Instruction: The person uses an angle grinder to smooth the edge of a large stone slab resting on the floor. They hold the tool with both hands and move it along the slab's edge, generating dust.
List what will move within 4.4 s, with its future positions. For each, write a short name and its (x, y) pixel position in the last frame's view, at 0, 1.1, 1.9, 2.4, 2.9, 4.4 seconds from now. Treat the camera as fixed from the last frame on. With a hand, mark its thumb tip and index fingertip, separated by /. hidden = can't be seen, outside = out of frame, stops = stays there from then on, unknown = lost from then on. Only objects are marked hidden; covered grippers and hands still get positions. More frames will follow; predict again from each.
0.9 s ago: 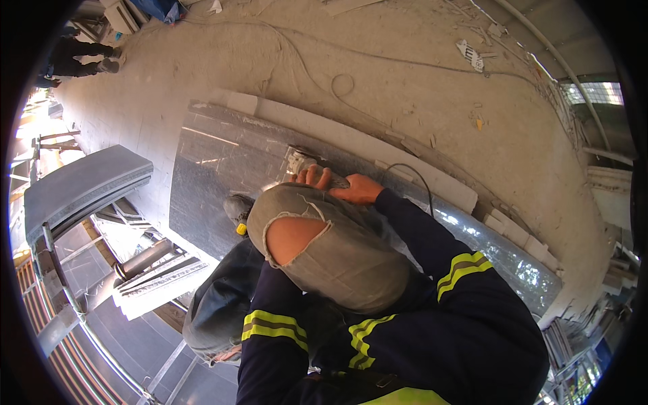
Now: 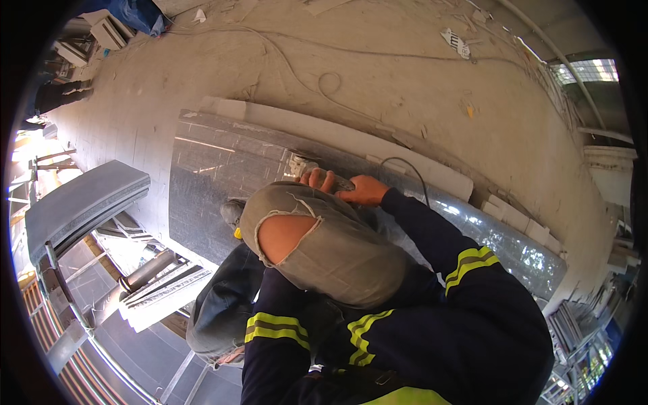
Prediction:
left hand: (340, 200)/(331, 172) (337, 194)/(331, 168) (346, 199)/(340, 169) (325, 190)/(323, 164) (338, 192)/(334, 167) (328, 191)/(324, 165)
right hand: (336, 198)/(353, 194) (336, 194)/(351, 190) (344, 196)/(358, 194) (327, 189)/(344, 183) (339, 192)/(354, 191) (330, 190)/(347, 186)

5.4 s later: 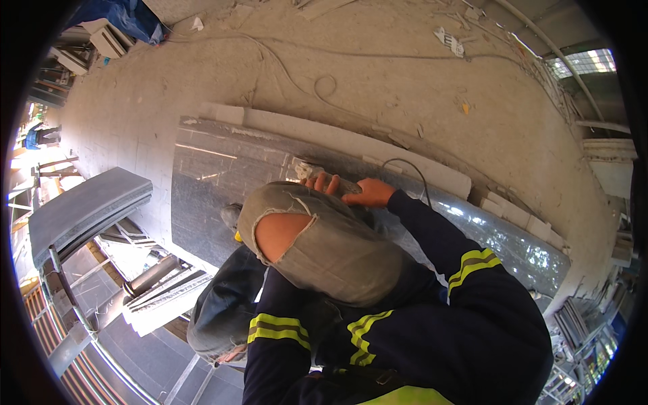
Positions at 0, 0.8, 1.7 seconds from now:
gray corded angle grinder: (325, 177) (306, 169) (215, 130)
left hand: (344, 202)/(337, 176) (319, 186)/(315, 164) (234, 151)/(233, 125)
right hand: (344, 202)/(359, 199) (323, 190)/(336, 182) (259, 163)/(262, 153)

